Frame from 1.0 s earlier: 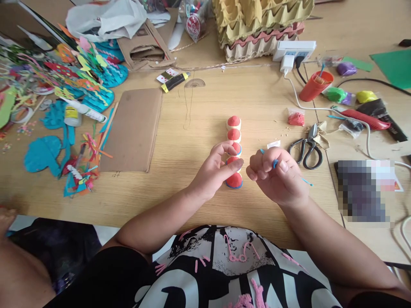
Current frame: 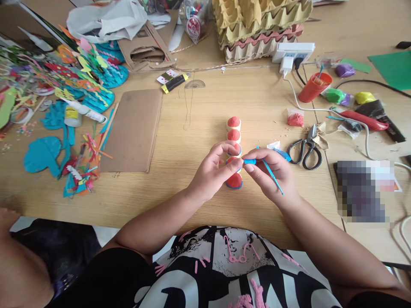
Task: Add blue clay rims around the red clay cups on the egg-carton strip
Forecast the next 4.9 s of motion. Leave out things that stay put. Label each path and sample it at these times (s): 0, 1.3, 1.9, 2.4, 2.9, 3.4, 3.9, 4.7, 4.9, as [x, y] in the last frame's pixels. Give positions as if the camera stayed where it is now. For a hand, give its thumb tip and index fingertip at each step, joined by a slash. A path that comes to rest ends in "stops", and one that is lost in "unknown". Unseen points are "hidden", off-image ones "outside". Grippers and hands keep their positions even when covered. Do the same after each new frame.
blue clay strand: [249, 162] [263, 152] [243, 159] [247, 154] [242, 160] [244, 160] [241, 156] [243, 159] [244, 162]
thin blue sculpting stick: [273, 177] [282, 159] [268, 167] [270, 164] [270, 173] [268, 171] stops
left hand: [242, 160]/[237, 156] [226, 145]/[233, 148] [243, 164]/[252, 156] [238, 155]/[238, 145] [244, 162]/[246, 158] [242, 159]/[240, 161] [241, 156]/[239, 157] [243, 159]/[241, 158] [240, 158]/[238, 161]
right hand: [245, 168]/[245, 160] [273, 142]/[254, 162] [246, 160]/[243, 162] [251, 152]/[249, 160] [246, 159]/[243, 170] [245, 159]/[244, 169] [245, 159]/[245, 165] [247, 159]/[241, 159] [249, 159]/[243, 161]

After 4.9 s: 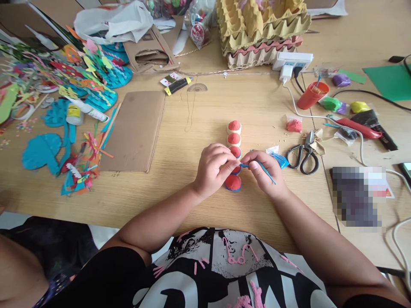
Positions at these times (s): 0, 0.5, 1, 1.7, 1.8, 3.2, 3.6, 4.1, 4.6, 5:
blue clay strand: [243, 165] [245, 165] [239, 161] [241, 165] [238, 161] [247, 138] [241, 138] [241, 140] stops
thin blue sculpting stick: [266, 172] [264, 178] [267, 175] [267, 176] [268, 176] [263, 152] [264, 147] [259, 150] [263, 151] [266, 152]
left hand: [241, 161]/[238, 164] [239, 161]/[238, 165] [244, 164]/[244, 161] [239, 160]/[234, 171] [242, 164]/[239, 164] [246, 138]/[242, 141] [242, 145]/[241, 135] [241, 143]/[242, 140] stops
right hand: [249, 162]/[243, 164] [239, 169]/[238, 166] [244, 163]/[245, 169] [244, 166]/[244, 176] [246, 165]/[245, 177] [244, 139]/[243, 137] [245, 139]/[246, 142] [240, 144]/[242, 142] [243, 141]/[244, 144] [246, 141]/[244, 150]

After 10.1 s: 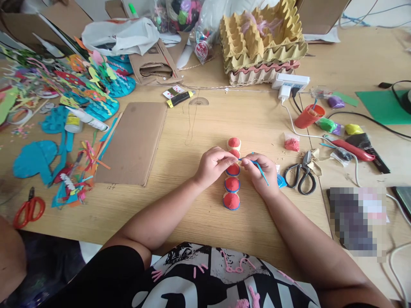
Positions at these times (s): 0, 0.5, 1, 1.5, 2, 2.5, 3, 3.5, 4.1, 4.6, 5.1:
thin blue sculpting stick: [262, 173] [263, 172] [262, 172] [260, 171] [261, 171] [264, 171] [263, 166] [258, 167] [260, 167] [254, 168] [253, 168]
left hand: [238, 158]/[237, 161] [242, 166]/[241, 151] [236, 157]/[238, 154] [237, 156]/[238, 157] [238, 158]/[238, 157] [239, 160]/[240, 159] [238, 159]/[238, 158] [234, 154]/[235, 151] [232, 150]/[234, 148] [229, 158]/[229, 157] [229, 160]/[229, 160]
right hand: [242, 161]/[242, 164] [244, 159]/[242, 168] [241, 161]/[243, 160] [240, 163]/[242, 157] [241, 162]/[241, 158] [244, 160]/[244, 164] [249, 155]/[245, 157] [241, 157]/[240, 154] [244, 155]/[242, 157] [239, 160]/[239, 162] [239, 162]/[239, 163]

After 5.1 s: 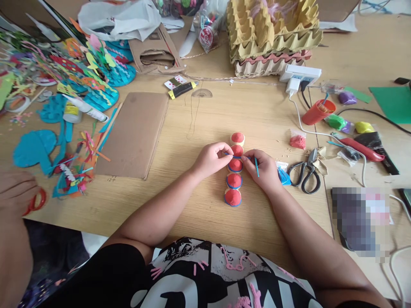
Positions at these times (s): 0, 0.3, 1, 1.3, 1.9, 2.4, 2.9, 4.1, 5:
blue clay strand: [236, 157] [236, 157] [237, 157] [236, 157] [237, 156] [236, 157] [236, 157] [240, 155] [245, 154]
thin blue sculpting stick: [256, 165] [256, 165] [256, 164] [257, 163] [259, 161] [259, 160] [259, 160] [263, 161] [270, 158]
left hand: [231, 156]/[232, 156] [230, 157]/[231, 157] [231, 157]/[230, 156] [232, 156]/[229, 154] [229, 153]/[227, 150] [227, 153]/[226, 148] [227, 152]/[226, 149] [228, 148]/[227, 142] [239, 146]/[244, 152]
right hand: [242, 158]/[242, 159] [242, 157]/[242, 159] [242, 157]/[243, 159] [242, 156]/[244, 157] [246, 154]/[245, 151] [245, 153]/[245, 149] [245, 152]/[244, 152] [246, 155]/[256, 156] [251, 154]/[261, 153]

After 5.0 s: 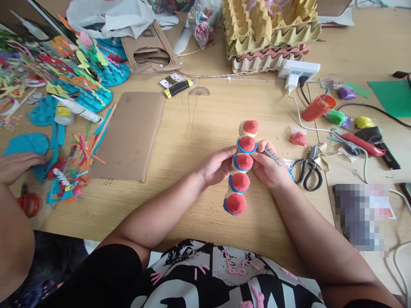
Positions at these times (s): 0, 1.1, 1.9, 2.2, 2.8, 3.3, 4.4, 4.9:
left hand: [239, 145]/[244, 151] [236, 145]/[236, 154] [236, 147]/[239, 149] [236, 147]/[240, 149] [237, 146]/[241, 150] [236, 147]/[240, 149] [234, 147]/[237, 148] [235, 148]/[237, 151]
right hand: [251, 153]/[261, 151] [253, 151]/[255, 151] [251, 154]/[253, 155] [249, 155]/[252, 155] stops

